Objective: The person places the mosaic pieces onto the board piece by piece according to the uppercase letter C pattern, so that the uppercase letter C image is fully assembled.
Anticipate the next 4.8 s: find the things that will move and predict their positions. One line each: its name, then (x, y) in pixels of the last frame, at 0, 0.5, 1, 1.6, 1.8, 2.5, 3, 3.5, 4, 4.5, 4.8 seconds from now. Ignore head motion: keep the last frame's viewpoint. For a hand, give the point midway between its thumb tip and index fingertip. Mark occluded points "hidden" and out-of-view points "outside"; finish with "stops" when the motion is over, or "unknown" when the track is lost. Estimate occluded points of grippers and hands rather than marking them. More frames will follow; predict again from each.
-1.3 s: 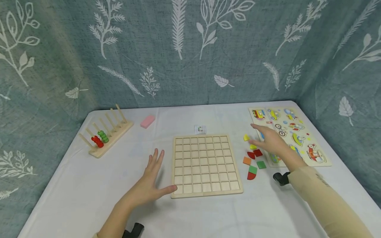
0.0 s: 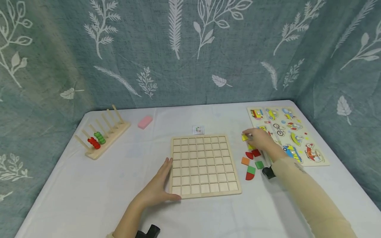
yellow quarter-circle mosaic piece: (244, 138) (244, 138) (244, 138) (244, 136) (244, 136) (238, 139) (227, 139) (215, 140) (205, 141) (199, 143) (195, 144)
right hand: (236, 136) (236, 137) (236, 138) (236, 137) (236, 138) (230, 139) (220, 139) (209, 139) (199, 141) (193, 143) (189, 144)

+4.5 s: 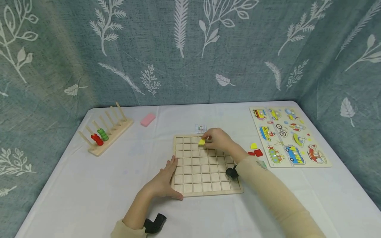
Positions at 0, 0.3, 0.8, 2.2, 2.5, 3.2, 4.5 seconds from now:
right hand: (195, 142) (192, 142) (190, 144) (191, 142) (194, 142) (206, 139) (242, 150)

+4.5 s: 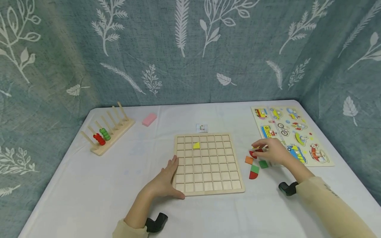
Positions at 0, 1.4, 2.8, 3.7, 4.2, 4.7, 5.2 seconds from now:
red square mosaic piece: (259, 151) (259, 152) (244, 146) (226, 143) (216, 142) (207, 142) (205, 144)
right hand: (243, 149) (250, 151) (236, 146) (218, 143) (209, 142) (200, 142) (198, 143)

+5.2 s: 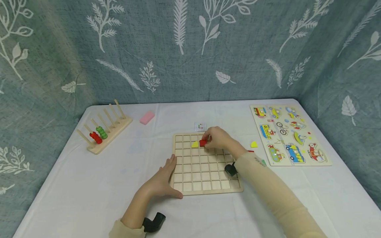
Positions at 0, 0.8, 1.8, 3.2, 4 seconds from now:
right hand: (196, 142) (196, 143) (200, 140) (236, 144) (244, 144)

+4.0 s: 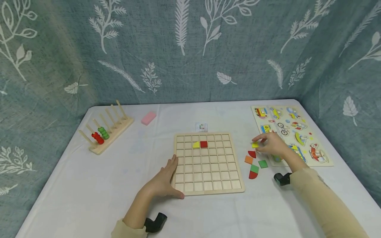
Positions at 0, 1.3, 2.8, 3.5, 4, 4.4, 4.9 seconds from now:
yellow quarter-circle mosaic piece: (255, 145) (256, 145) (252, 145) (243, 146) (232, 144) (224, 143) (218, 141)
right hand: (245, 145) (247, 145) (242, 145) (233, 146) (223, 144) (215, 144) (209, 142)

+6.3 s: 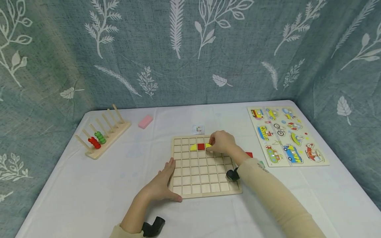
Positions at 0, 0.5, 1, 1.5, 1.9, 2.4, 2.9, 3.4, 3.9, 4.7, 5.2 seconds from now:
green square mosaic piece: (261, 163) (261, 163) (261, 163) (261, 163) (261, 163) (261, 163) (261, 163) (261, 163) (260, 165) (257, 162) (250, 160)
right hand: (201, 147) (202, 146) (204, 145) (216, 147) (225, 148) (238, 150) (246, 155) (249, 159) (250, 164) (248, 161) (242, 159)

